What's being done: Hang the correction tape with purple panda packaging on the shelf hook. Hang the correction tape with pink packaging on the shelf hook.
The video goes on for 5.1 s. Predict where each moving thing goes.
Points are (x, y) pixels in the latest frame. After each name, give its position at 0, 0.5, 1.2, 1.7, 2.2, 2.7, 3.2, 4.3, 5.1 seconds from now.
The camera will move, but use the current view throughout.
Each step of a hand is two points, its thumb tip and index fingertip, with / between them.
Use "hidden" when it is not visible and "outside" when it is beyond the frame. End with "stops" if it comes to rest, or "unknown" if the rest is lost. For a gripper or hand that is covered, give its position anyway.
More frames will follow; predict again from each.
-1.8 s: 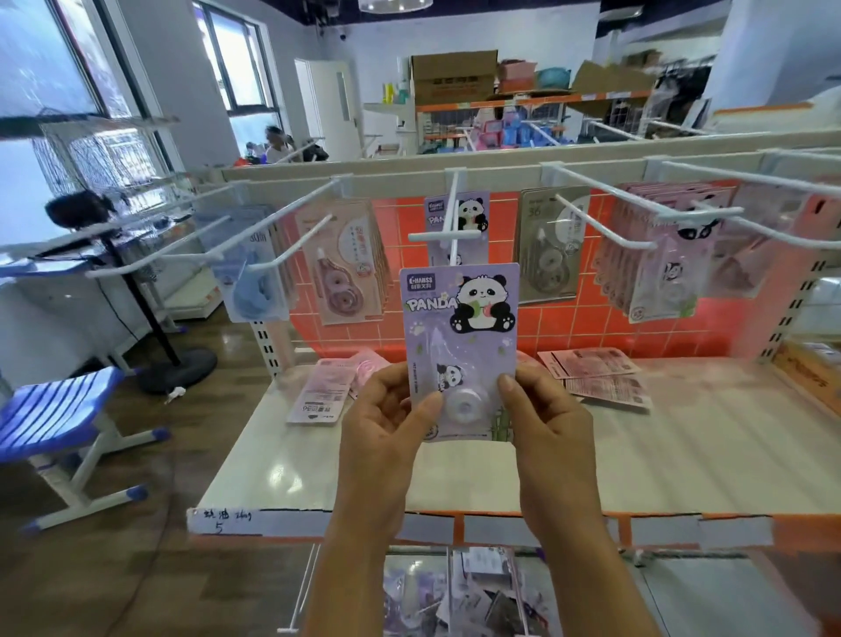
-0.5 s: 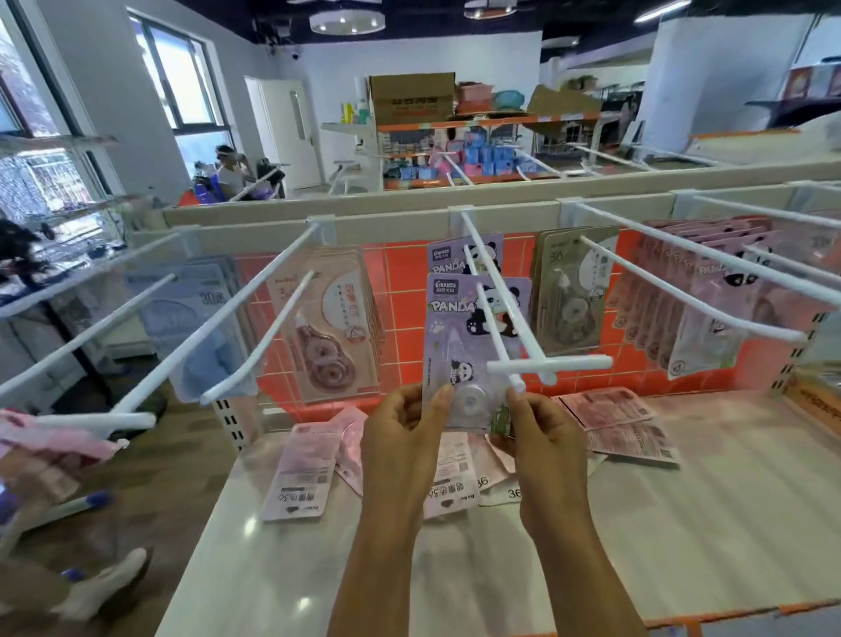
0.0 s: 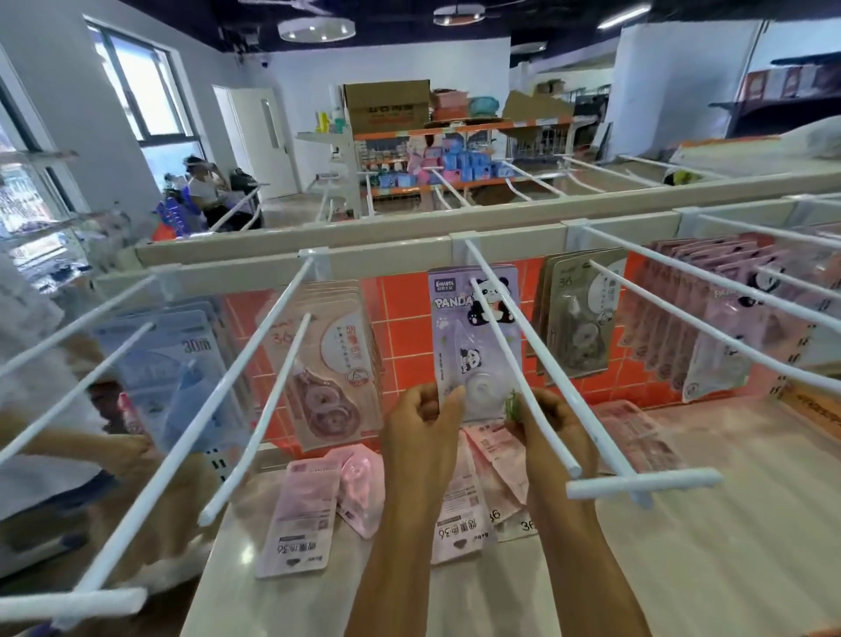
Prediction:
pink correction tape pack: (460, 506) (460, 506) (460, 505) (490, 535) (513, 545) (522, 523) (554, 530) (379, 551) (273, 581)
left hand: (461, 383)/(455, 385) (462, 448)/(448, 436) (433, 568)/(434, 525) (454, 553)/(469, 528) (470, 547)/(477, 523) (468, 514)/(484, 496) (517, 538)/(512, 500) (324, 580)/(338, 539) (190, 565)/(237, 520)
right hand: (519, 397)/(517, 391) (509, 446)/(501, 430) (491, 556)/(477, 515) (513, 506)/(505, 492) (542, 474)/(536, 483) (580, 464)/(566, 459) (593, 500)/(583, 494) (438, 578)/(428, 586) (348, 630)/(318, 621)

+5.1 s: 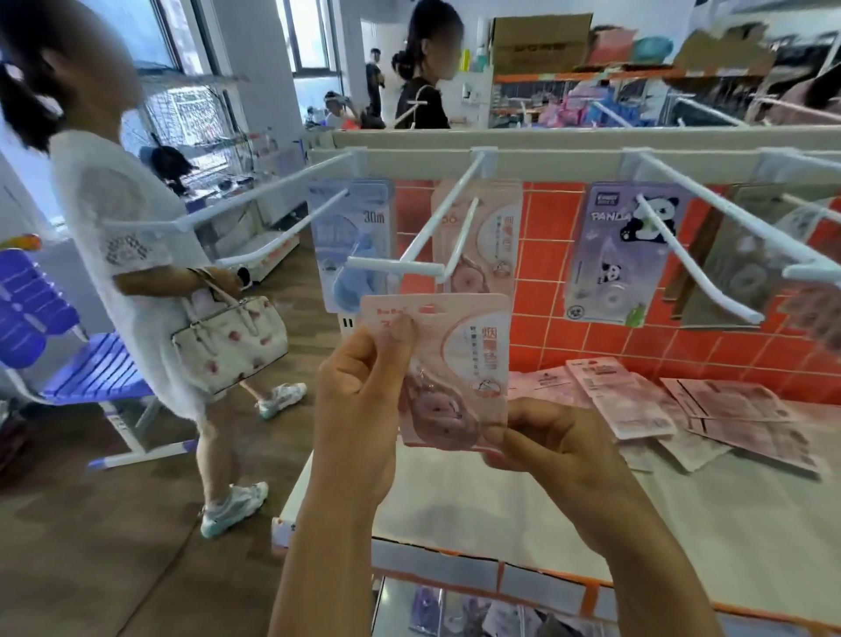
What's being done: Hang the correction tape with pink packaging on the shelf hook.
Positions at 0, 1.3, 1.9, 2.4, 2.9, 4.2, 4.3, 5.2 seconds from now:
pink correction tape pack: (444, 372) (443, 262) (469, 246) (430, 256) stops
pink correction tape pack: (427, 399) (427, 399) (427, 399) (427, 399) (411, 387) (433, 414) (448, 431) (458, 378)
left hand: (411, 323)/(433, 314) (459, 246)/(459, 275) unknown
right hand: (486, 432)/(465, 418) (499, 361)/(486, 353) (494, 353)/(485, 340) (481, 395)/(472, 378) (433, 430)/(427, 409) (476, 443)/(491, 406) (473, 438)/(493, 406) (481, 429)/(468, 420)

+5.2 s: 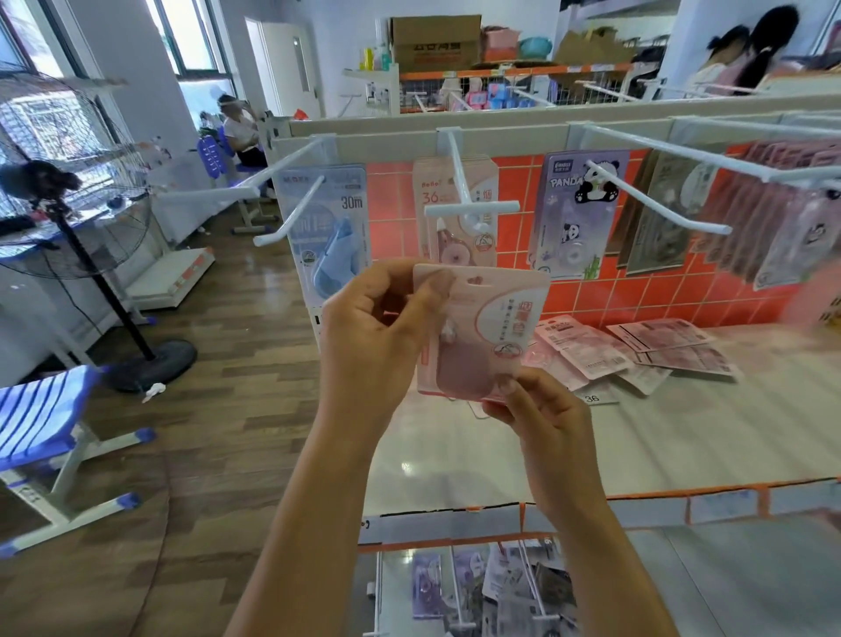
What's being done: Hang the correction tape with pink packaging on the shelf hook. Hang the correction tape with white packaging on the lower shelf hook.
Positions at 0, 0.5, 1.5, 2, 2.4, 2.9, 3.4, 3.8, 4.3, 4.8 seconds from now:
pink correction tape pack: (478, 334) (492, 309) (476, 292) (458, 249) (459, 245) stops
white correction tape pack: (449, 357) (449, 357) (449, 357) (449, 357) (449, 357) (447, 358) (426, 379) (430, 404) (453, 418) (523, 433)
left hand: (444, 270)/(447, 270) (463, 231)/(459, 237) (445, 222)/(438, 225) unknown
right hand: (501, 379)/(486, 374) (518, 365)/(500, 357) (510, 352)/(497, 343) (487, 301)/(476, 298) (480, 314)/(470, 330) (448, 387)/(440, 365) (443, 409)/(439, 403) (462, 420)/(455, 414) (477, 419)/(485, 388) (561, 395)/(562, 379)

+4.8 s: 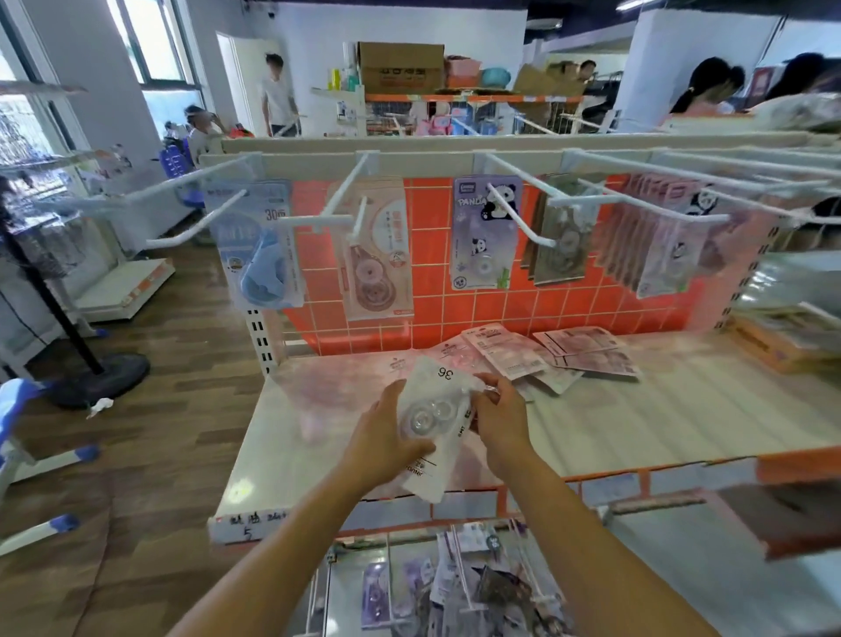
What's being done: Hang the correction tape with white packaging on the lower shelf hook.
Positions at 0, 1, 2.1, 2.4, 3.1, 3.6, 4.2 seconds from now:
white correction tape pack: (432, 426) (583, 562) (495, 631) outside outside outside outside
left hand: (432, 446)/(405, 379) (533, 582)/(519, 561) outside/(468, 625) outside outside outside/(460, 626) outside
right hand: (472, 392)/(472, 378) (554, 490)/(560, 488) (504, 585)/(498, 576) (481, 622)/(470, 611) (484, 625)/(478, 625) (481, 593)/(475, 599) (491, 586)/(487, 589)

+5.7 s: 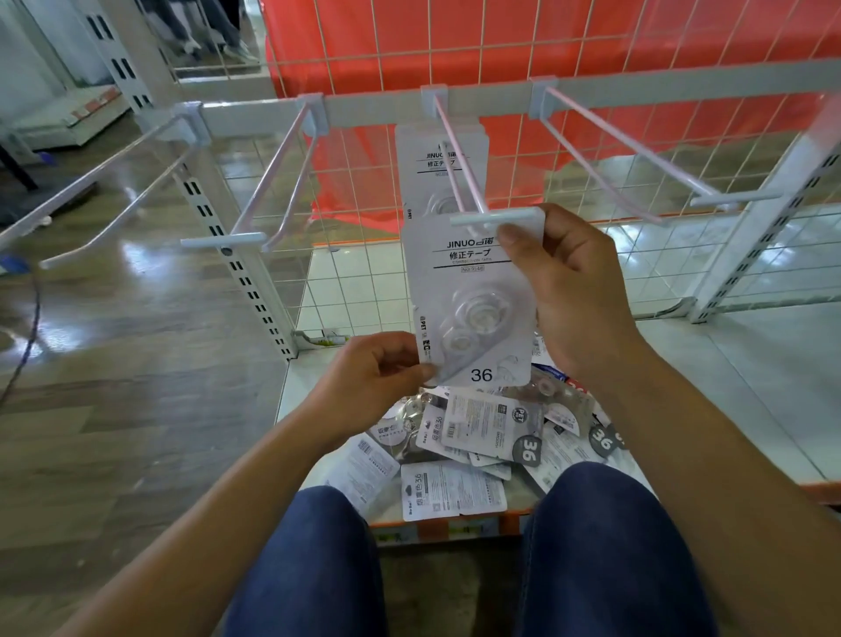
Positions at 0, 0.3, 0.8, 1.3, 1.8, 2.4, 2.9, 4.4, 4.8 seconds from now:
white correction tape pack: (474, 299) (453, 236) (445, 204) (443, 185) stops
left hand: (432, 369)/(440, 368) (420, 276)/(409, 302) (414, 241)/(406, 277) (431, 320)/(411, 321) (396, 211)/(393, 262) unknown
right hand: (494, 230)/(485, 225) (468, 175)/(471, 188) (473, 174)/(477, 190) (441, 333)/(459, 326) (433, 210)/(407, 220) unknown

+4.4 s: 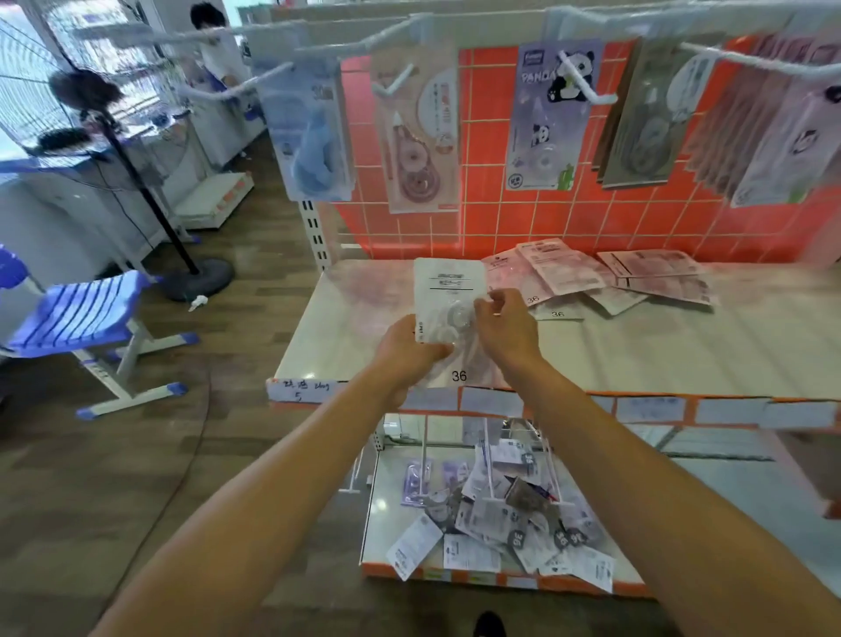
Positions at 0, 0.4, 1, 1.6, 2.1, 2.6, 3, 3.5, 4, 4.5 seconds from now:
white correction tape pack: (452, 322) (460, 413) (485, 512) (480, 529) (486, 508) (488, 498) (489, 496) (485, 477) (484, 427) (482, 428)
left hand: (451, 350)/(444, 330) (454, 453)/(444, 430) (475, 535)/(471, 518) (475, 541)/(470, 528) (479, 521)/(472, 510) (482, 512)/(475, 500) (484, 505)/(476, 495) (482, 484)/(475, 475) (480, 436)/(463, 432) (475, 480)/(456, 463)
right hand: (479, 296)/(490, 292) (481, 359)/(485, 377) (491, 469)/(492, 471) (484, 501)/(489, 500) (485, 496)/(493, 499) (488, 485)/(497, 485) (488, 488)/(496, 479) (493, 466)/(494, 466) (497, 416)/(499, 420) (491, 473)/(501, 467)

